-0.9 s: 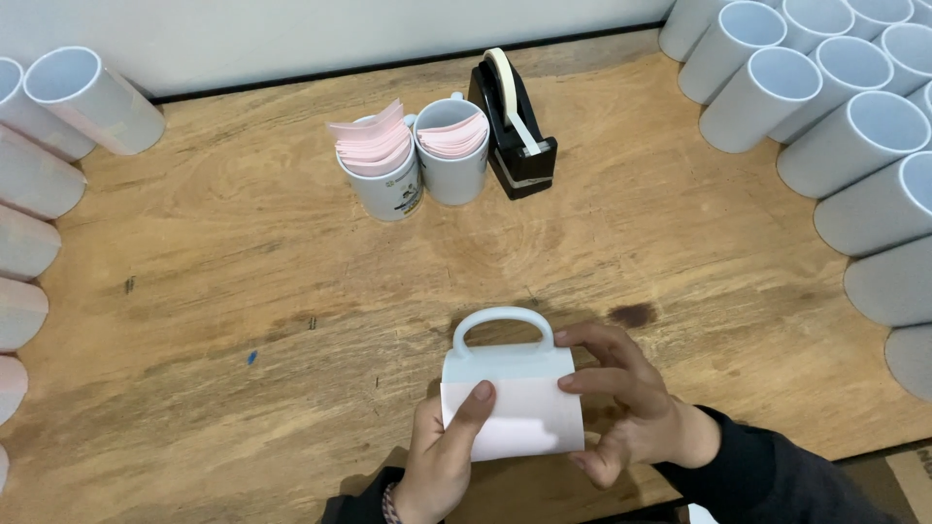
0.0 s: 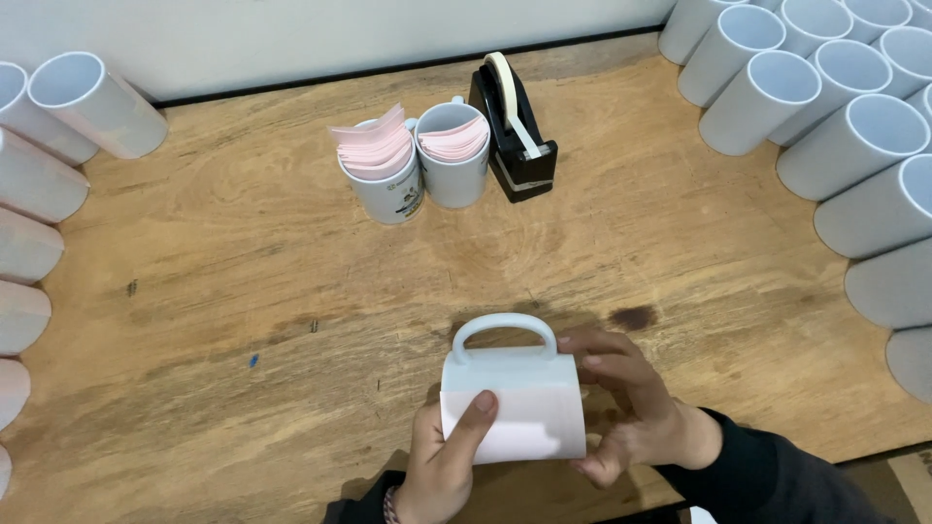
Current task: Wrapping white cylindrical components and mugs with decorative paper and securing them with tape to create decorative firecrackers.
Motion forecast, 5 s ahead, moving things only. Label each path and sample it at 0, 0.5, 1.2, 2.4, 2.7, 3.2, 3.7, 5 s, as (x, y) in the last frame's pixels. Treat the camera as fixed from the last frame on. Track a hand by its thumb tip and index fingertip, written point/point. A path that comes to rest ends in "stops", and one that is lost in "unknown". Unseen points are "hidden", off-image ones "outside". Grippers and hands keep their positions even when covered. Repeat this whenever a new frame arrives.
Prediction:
small piece of tape: hidden hidden hidden (535, 146) (540, 164) (540, 171) (547, 366) (533, 396)
left hand: (487, 398)/(515, 390) (488, 396)/(510, 406) (478, 389)/(506, 391) (473, 391)/(502, 389) (475, 392)/(505, 381) (472, 394)/(507, 388) (483, 402)/(512, 396) (506, 429)/(532, 420)
right hand: (581, 463)/(590, 362) (576, 467)/(574, 393) (606, 300)/(593, 251) (538, 141)/(536, 139) (540, 154)/(544, 154) (538, 166)/(553, 192) (548, 348)/(544, 366) (533, 409)/(543, 401)

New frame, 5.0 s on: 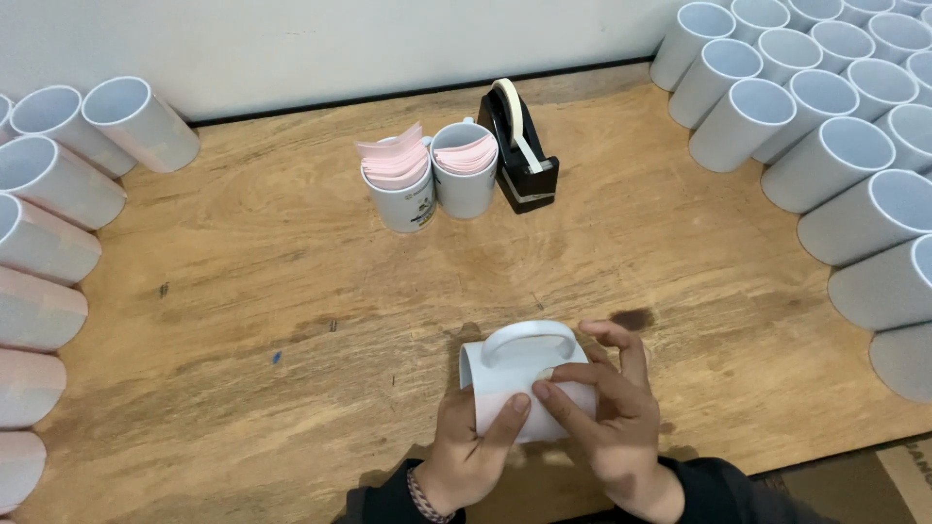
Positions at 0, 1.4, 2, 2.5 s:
small piece of tape: (545, 376) (539, 389) (522, 368) (519, 355)
left hand: (522, 398)/(545, 395) (517, 402)/(537, 398) (494, 382)/(518, 375) (518, 406)/(522, 355)
right hand: (544, 387)/(553, 379) (533, 428)/(540, 373) (565, 419)/(564, 355) (554, 423)/(563, 363)

